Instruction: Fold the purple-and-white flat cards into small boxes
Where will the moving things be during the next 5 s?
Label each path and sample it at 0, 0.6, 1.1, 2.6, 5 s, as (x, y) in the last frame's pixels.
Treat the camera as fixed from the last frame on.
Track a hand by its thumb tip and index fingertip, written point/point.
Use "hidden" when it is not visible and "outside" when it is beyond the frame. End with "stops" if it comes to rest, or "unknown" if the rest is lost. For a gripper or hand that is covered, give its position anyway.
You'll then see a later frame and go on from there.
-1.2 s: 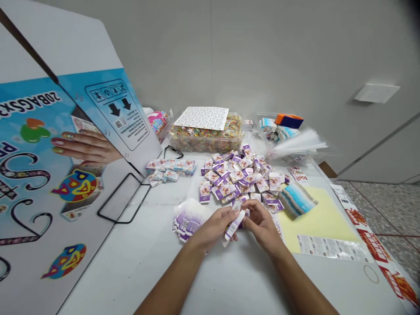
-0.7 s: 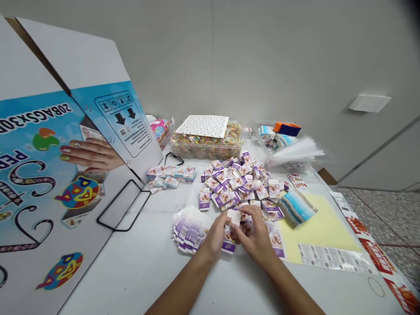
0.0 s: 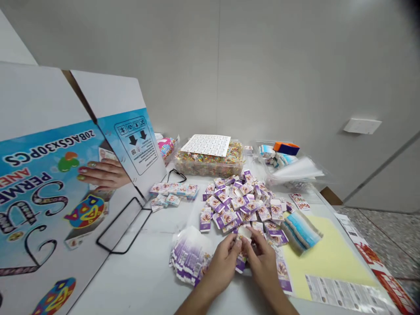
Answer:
purple-and-white card box: (242, 249) (242, 249) (238, 247) (213, 252) hidden
left hand: (244, 238)/(247, 240) (239, 240)/(239, 234) (237, 238)/(237, 233) (215, 247)/(221, 246) unknown
right hand: (245, 239)/(245, 228) (247, 238)/(244, 238) (242, 243)/(238, 242) unknown

